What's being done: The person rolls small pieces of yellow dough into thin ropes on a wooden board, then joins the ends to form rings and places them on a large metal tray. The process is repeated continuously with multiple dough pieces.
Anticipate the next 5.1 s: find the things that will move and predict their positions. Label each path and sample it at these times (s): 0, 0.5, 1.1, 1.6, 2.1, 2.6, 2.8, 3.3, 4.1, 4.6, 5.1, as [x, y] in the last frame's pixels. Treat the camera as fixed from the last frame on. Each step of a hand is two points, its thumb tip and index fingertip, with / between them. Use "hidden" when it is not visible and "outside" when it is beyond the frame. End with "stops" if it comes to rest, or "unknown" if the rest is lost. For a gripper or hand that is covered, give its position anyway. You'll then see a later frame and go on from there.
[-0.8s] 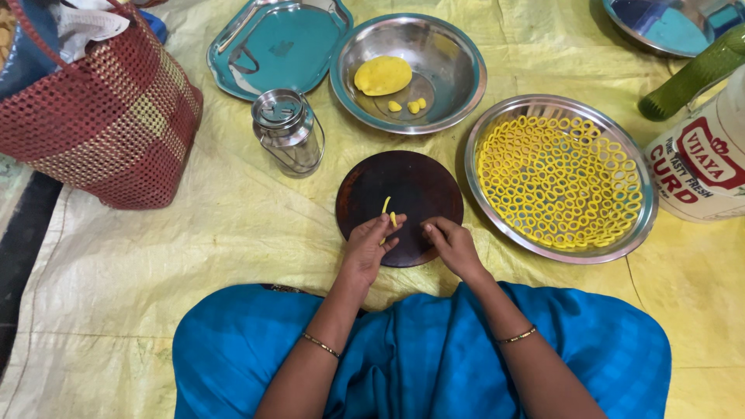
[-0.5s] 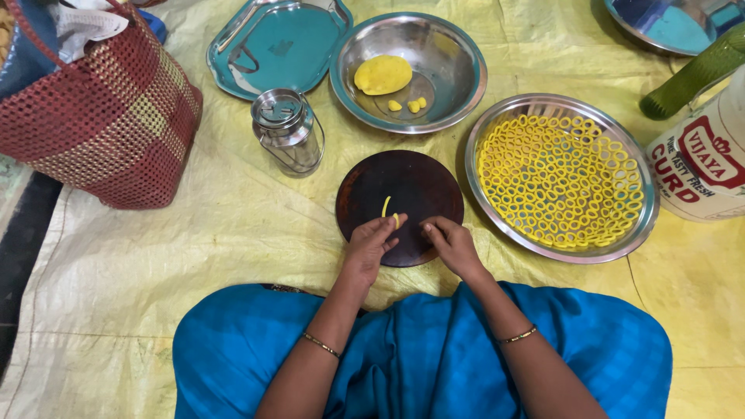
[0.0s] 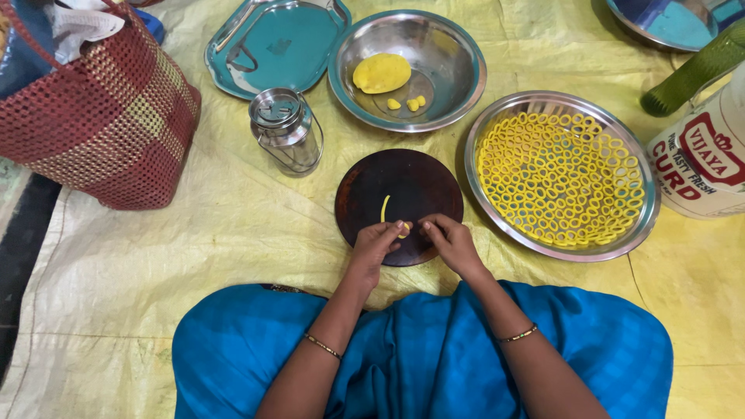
yellow dough rope ring: [403, 230] [398, 224] [411, 230] [414, 229] [417, 230] [420, 237] [421, 231] [459, 214] [604, 245] hidden hidden
left hand: [400, 226]/[405, 233] [386, 215]/[401, 223] [414, 233]/[412, 231] [412, 252]/[414, 228] [417, 247]/[416, 231] [421, 250]/[418, 238] [421, 247]/[421, 230] [413, 251]/[421, 233] [413, 241]/[418, 232] [410, 239]/[417, 229] [405, 239]/[413, 230]
right hand: [425, 225]/[423, 224] [425, 226]/[423, 224] [428, 220]/[420, 224] [422, 231]/[419, 226] [423, 232]/[422, 229] [427, 237]/[424, 239] [431, 225]/[427, 231] [467, 212]/[468, 213] [604, 252]/[604, 246] [603, 256]/[601, 249] [621, 258]/[599, 247]

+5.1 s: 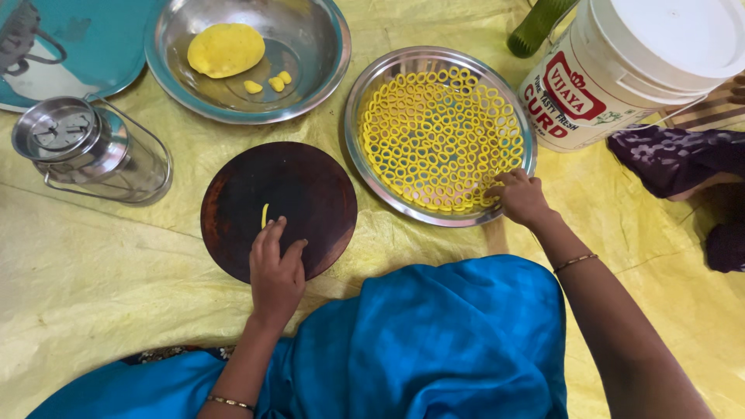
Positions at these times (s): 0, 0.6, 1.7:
thin yellow dough strip: [264, 216] [264, 216] [266, 232]
left hand: [296, 254]/[302, 241] [295, 254]/[301, 242] [272, 255]/[263, 253]
right hand: [506, 202]/[487, 196] [507, 201]/[486, 194] [328, 222]/[322, 211]

